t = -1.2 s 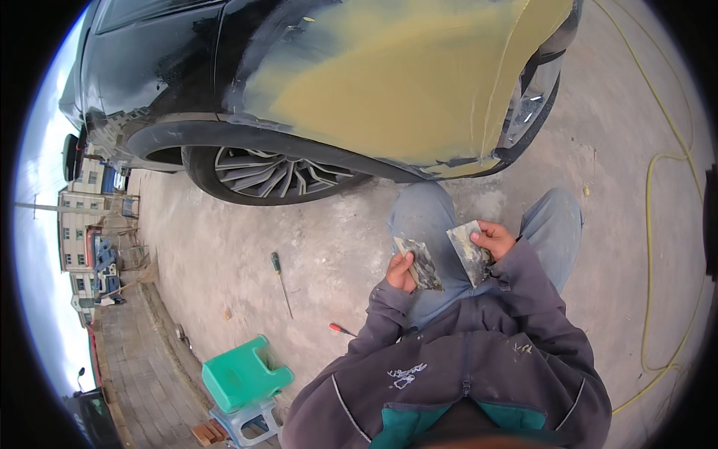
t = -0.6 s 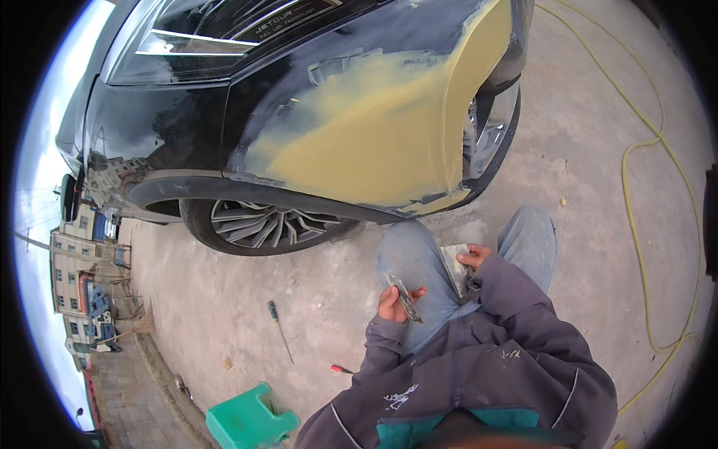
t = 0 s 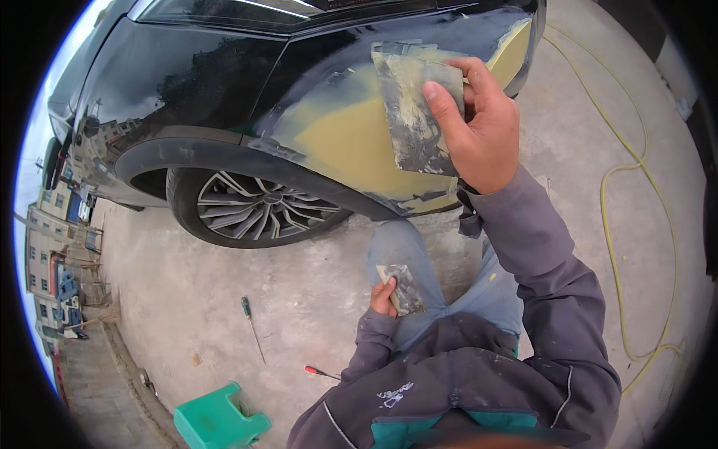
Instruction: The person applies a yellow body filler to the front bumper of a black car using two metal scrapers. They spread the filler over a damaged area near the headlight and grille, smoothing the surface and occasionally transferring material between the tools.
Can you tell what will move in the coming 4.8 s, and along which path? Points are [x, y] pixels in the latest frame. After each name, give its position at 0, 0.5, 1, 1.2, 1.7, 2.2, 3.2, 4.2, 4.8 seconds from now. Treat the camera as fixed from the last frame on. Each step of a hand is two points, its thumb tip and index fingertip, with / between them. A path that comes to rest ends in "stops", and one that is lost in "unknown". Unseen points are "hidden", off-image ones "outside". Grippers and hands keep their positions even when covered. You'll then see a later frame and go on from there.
grey smeared metal scraper: [418, 109] [365, 122] [538, 239] [527, 245] [539, 51] [547, 30] [519, 56] [513, 84] [521, 35]
right hand: [433, 93]/[444, 79] [376, 103]/[391, 83] [541, 234]/[543, 235] [539, 238]/[537, 237] [552, 76]/[551, 60] [552, 55]/[547, 40] [526, 29]/[526, 33] [519, 106]/[507, 92] [532, 77]/[525, 60]

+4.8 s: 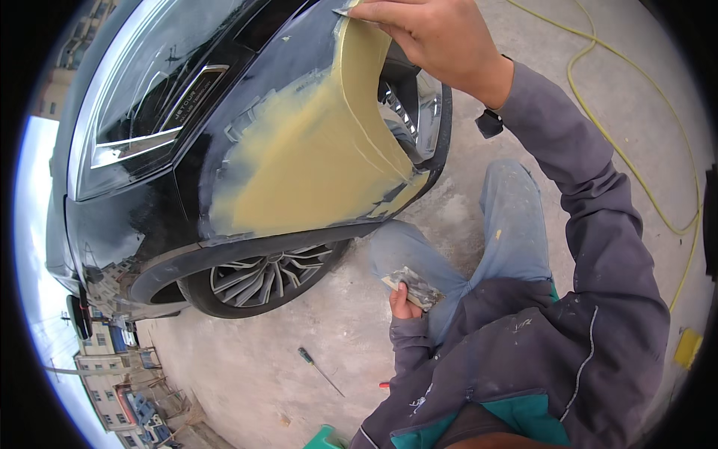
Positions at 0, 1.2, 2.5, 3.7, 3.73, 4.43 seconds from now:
metal scraper with filler-coated edge: [412, 288] [415, 285] [503, 202] [506, 195] [506, 196] [515, 200]
grey smeared metal scraper: [343, 12] outside [517, 218] [520, 210] [521, 211] [530, 217]
left hand: [401, 284]/[404, 271] [401, 282]/[405, 271] [362, 97]/[372, 54] [390, 174]/[397, 142] [395, 175]/[401, 142] [390, 202]/[404, 165]
right hand: [384, 44]/[364, 33] [395, 62]/[381, 49] [524, 201]/[514, 202] [527, 195]/[517, 194] [527, 195]/[517, 195] [534, 198]/[525, 201]

